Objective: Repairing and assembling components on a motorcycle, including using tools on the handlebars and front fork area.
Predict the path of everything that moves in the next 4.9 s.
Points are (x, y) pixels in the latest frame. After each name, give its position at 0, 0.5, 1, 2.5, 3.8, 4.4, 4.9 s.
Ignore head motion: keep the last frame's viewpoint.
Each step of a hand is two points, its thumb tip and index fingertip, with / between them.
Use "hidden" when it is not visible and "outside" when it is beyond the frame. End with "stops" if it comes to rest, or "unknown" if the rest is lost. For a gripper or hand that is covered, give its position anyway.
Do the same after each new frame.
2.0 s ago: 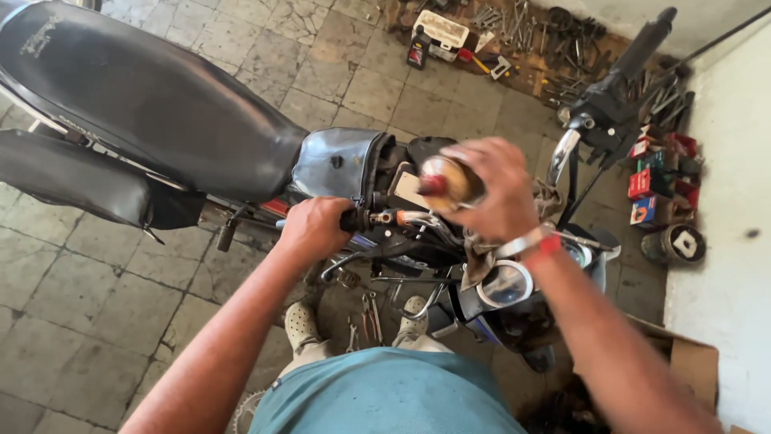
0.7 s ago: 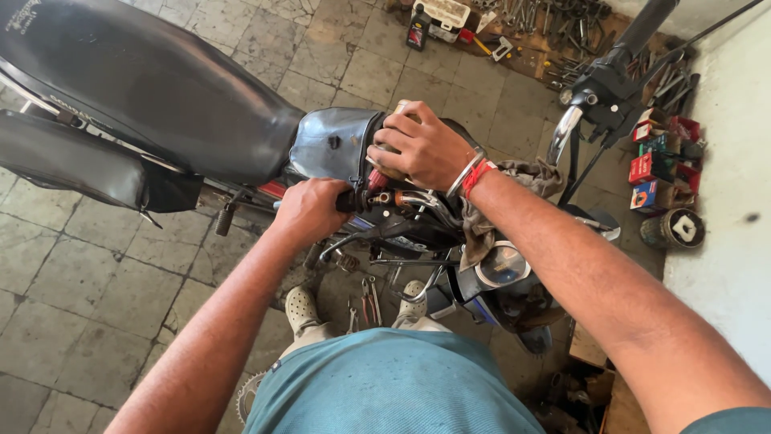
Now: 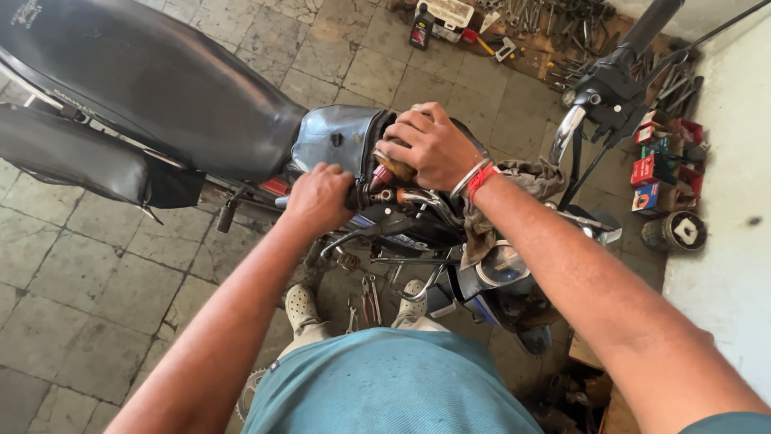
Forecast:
yellowish oil squeeze bottle with red nozzle: (396, 159) (423, 149) (498, 201) (523, 241) (436, 139) (415, 151) (413, 138)
right hand: (408, 158)/(381, 148) (411, 169)/(422, 124) (465, 218)/(514, 176) (485, 258)/(535, 222) (415, 151)/(447, 118) (402, 166)/(426, 128) (450, 178)/(472, 142)

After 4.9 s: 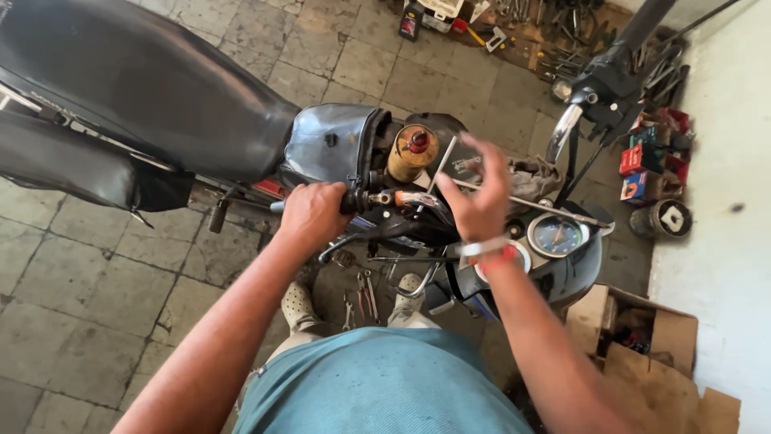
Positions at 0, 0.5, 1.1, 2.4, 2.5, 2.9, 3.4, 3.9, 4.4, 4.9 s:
yellowish oil squeeze bottle with red nozzle: (411, 153) (411, 153) (411, 153) (355, 154) (356, 140) (365, 116) (358, 114) (350, 115) stops
motorcycle handlebar with black ribbed throttle grip: (320, 205) (329, 234) (396, 276) (474, 273) (474, 273) (474, 273) (474, 273) (461, 275) (455, 273) (462, 272)
small black wired switch housing: hidden hidden hidden (449, 279) (449, 280) (444, 276) (453, 272) (487, 270) (506, 237) (499, 234)
left hand: (351, 214)/(338, 202) (357, 240)/(342, 225) (433, 268)/(406, 271) (370, 154)/(335, 134) (375, 138)/(337, 118) (384, 120)/(356, 101) (384, 124)/(328, 77) (546, 258)/(498, 242) (539, 255)/(518, 222) (535, 266)/(528, 216)
right hand: (443, 176)/(465, 139) (392, 298)/(394, 278) (418, 281)/(415, 264) (462, 285)/(463, 274) (459, 289)/(461, 271) (464, 289)/(453, 283) (462, 296)/(468, 261) (482, 284)/(485, 261) (493, 243)/(499, 223) (489, 246)/(494, 222)

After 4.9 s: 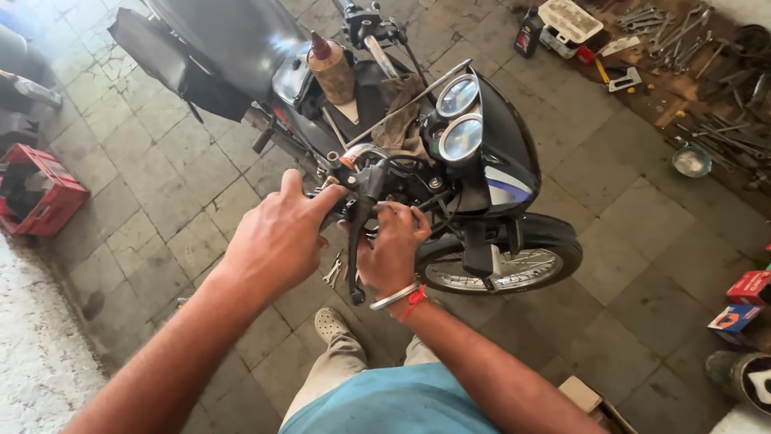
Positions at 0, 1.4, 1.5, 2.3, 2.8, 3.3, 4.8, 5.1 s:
small black wired switch housing: (367, 223) (364, 212) (363, 212) (374, 269) (412, 280) (419, 283) (434, 290) (436, 290)
left hand: (319, 247)/(340, 192) (326, 219)/(332, 191) (327, 218)/(331, 190) (324, 228)/(339, 197) (400, 296)/(396, 275) (406, 277)/(400, 275) (421, 284)/(419, 277) (420, 287)/(422, 281)
right hand: (341, 224)/(370, 208) (347, 219)/(371, 210) (348, 220)/(370, 208) (372, 288)/(385, 269) (406, 301)/(418, 277) (418, 290)/(433, 264) (434, 287)/(446, 273) (431, 284)/(445, 274)

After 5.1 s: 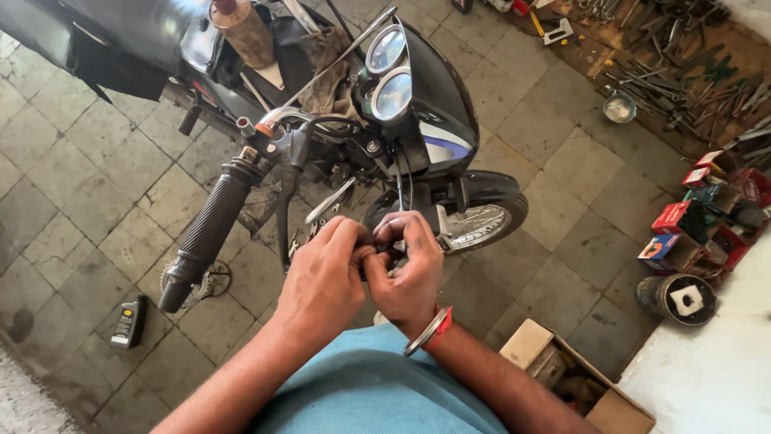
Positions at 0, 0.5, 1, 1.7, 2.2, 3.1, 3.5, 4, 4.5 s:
motorcycle handlebar with black ribbed throttle grip: (213, 223) (213, 223) (213, 223) (213, 223) (208, 207) (230, 192) stops
small black wired switch housing: (377, 252) (362, 251) (338, 247) (325, 236) (285, 174) (291, 172) stops
left hand: (361, 251)/(362, 244) (352, 259)/(352, 246) (319, 247)/(325, 226) (303, 222)/(290, 182) (249, 184)/(230, 135) (255, 190)/(274, 148) (257, 180)/(273, 147) (260, 176)/(280, 145) (262, 173)/(278, 150)
right hand: (372, 247)/(385, 235) (366, 253)/(369, 222) (339, 252)/(342, 226) (329, 251)/(333, 218) (296, 193)/(306, 166) (281, 182)/(299, 166) (289, 181)/(298, 165) (294, 183)/(305, 163) (298, 186)/(304, 160)

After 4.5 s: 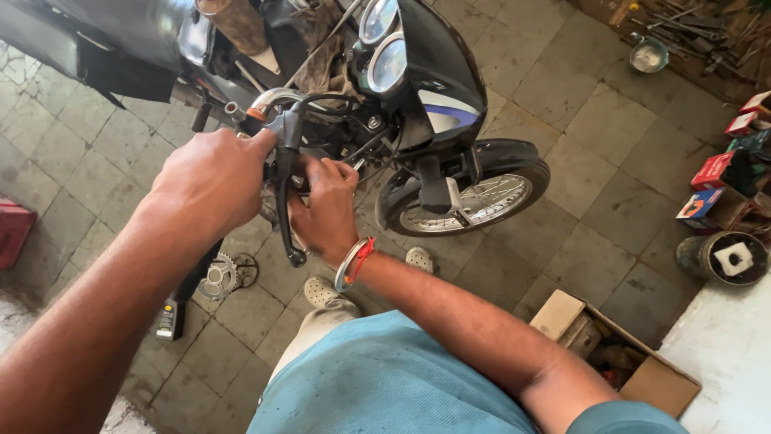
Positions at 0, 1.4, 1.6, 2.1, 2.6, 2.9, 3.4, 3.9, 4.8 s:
small black wired switch housing: (278, 175) (272, 180) (270, 179) (274, 183) (272, 179) (273, 177) (277, 180) (256, 172) (259, 170)
left hand: (245, 181)/(259, 154) (246, 205)/(259, 156) (242, 203)/(256, 157) (244, 202)/(251, 166) (242, 204)/(254, 157) (253, 201)/(263, 151) (256, 194)/(258, 144) (243, 199)/(255, 146) (245, 202)/(245, 163)
right hand: (287, 188)/(289, 160) (288, 208)/(284, 195) (284, 206)/(277, 195) (292, 206)/(289, 183) (291, 215)/(296, 181) (267, 191)/(280, 172) (278, 201)/(289, 181) (264, 191)/(269, 165) (257, 188)/(267, 166)

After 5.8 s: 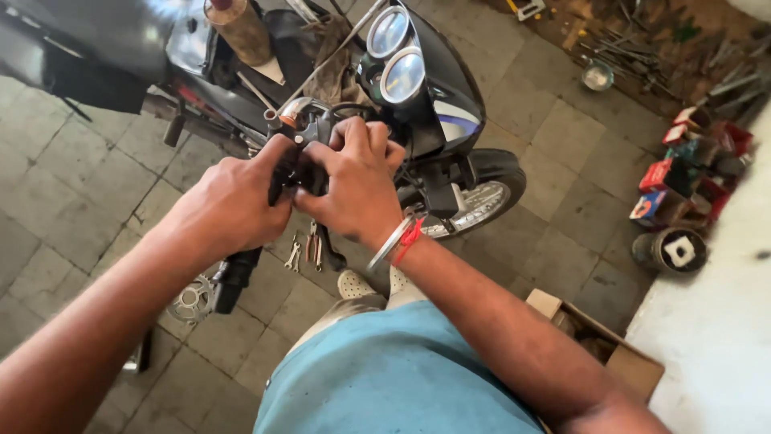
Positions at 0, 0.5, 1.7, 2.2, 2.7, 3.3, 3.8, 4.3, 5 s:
motorcycle handlebar with black ribbed throttle grip: (249, 225) (248, 219) (258, 222) (257, 220) (252, 218) (256, 210) (262, 209) (267, 207) (259, 222)
left hand: (288, 196)/(286, 150) (277, 200)/(295, 145) (293, 196)/(299, 156) (292, 191)/(290, 154) (283, 197)/(292, 155) (280, 197)/(297, 167) (292, 194)/(272, 153) (296, 189)/(257, 160) (295, 199)/(292, 162)
right hand: (296, 201)/(307, 164) (361, 174)/(360, 149) (303, 206)/(309, 183) (291, 189)/(284, 187) (302, 176)/(287, 162) (297, 190)/(290, 175) (295, 187)/(292, 176) (296, 183)/(294, 171) (293, 192)/(288, 172)

